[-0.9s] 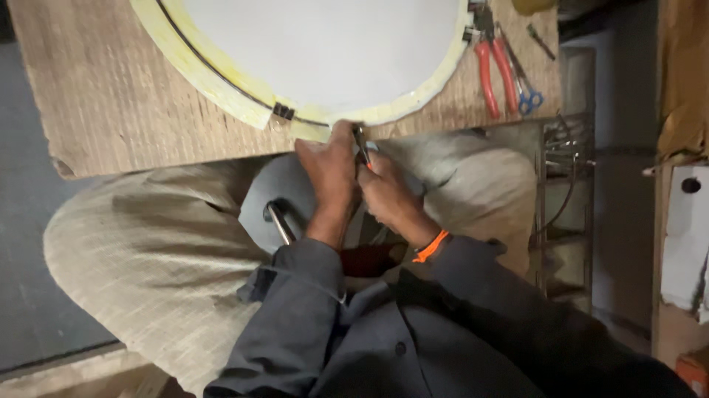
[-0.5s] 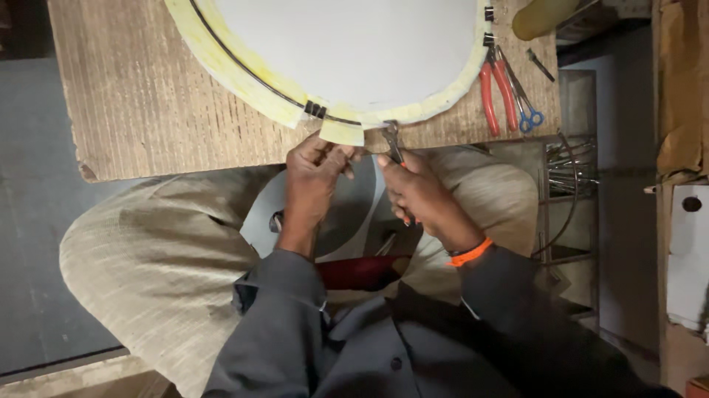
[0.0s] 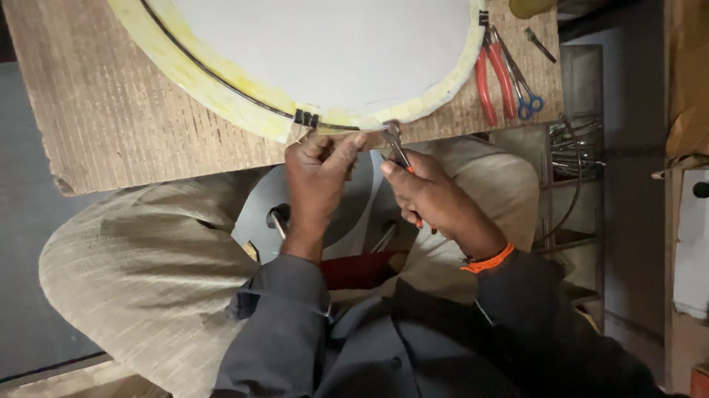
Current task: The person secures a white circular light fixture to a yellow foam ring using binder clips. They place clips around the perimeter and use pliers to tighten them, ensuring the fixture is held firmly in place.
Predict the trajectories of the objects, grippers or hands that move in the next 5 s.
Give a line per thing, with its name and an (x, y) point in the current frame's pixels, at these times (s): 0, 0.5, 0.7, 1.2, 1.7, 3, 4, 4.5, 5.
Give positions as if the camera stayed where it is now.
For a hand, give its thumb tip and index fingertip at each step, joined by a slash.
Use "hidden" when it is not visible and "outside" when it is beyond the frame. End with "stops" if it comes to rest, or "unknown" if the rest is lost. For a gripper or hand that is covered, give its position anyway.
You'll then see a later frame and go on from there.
white round fixture with yellow rim: (310, 55) (278, 62) (268, 56) (266, 59) (289, 64) (305, 61) (312, 74) (314, 77) (317, 81)
metal pincers with orange handles: (402, 157) (415, 161) (412, 161) (396, 164) (372, 166) (386, 172) (375, 174) (371, 175) (374, 181)
left hand: (357, 138)/(360, 142) (351, 154)/(344, 144) (355, 144)/(351, 140) (349, 136)/(350, 155) (347, 134)/(352, 142) (358, 135)/(353, 148) (357, 139)/(364, 156) (358, 136)/(363, 156) (362, 141)/(360, 165)
right hand: (383, 166)/(393, 181) (397, 175)/(389, 174) (394, 175)/(391, 184) (381, 178)/(388, 188) (359, 177)/(354, 165) (370, 182)/(364, 169) (370, 189)/(367, 178) (368, 190)/(371, 163) (365, 187)/(366, 204)

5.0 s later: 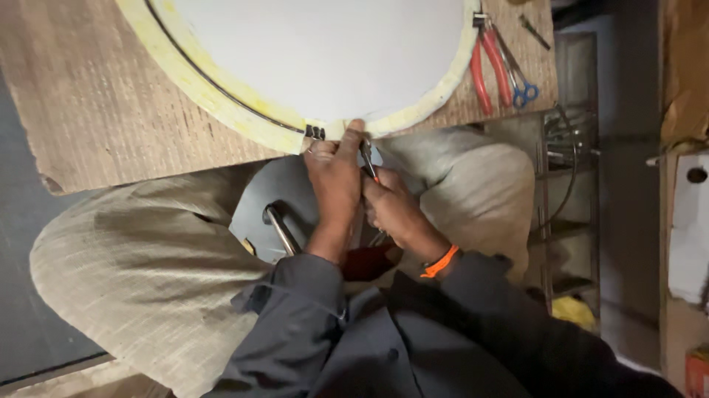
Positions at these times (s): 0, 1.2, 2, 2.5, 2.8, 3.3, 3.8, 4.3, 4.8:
white round fixture with yellow rim: (308, 61) (304, 44) (320, 47) (322, 52) (324, 43) stops
metal pincers with orange handles: (370, 166) (387, 156) (365, 157) (366, 160) (372, 152) (361, 155) (359, 154) (357, 151) (348, 151)
left hand: (357, 124)/(356, 150) (342, 121)/(341, 150) (343, 120)/(346, 131) (345, 125)/(347, 152) (343, 141)/(345, 139) (342, 132)/(346, 146) (325, 135)/(334, 150) (324, 133)/(335, 147) (317, 123)/(327, 131)
right hand: (361, 172)/(362, 190) (370, 166)/(386, 186) (356, 172)/(347, 175) (354, 166)/(353, 174) (357, 160)/(364, 176) (349, 165)/(346, 169) (344, 162)/(345, 175) (343, 161)/(345, 166) (339, 164)/(339, 165)

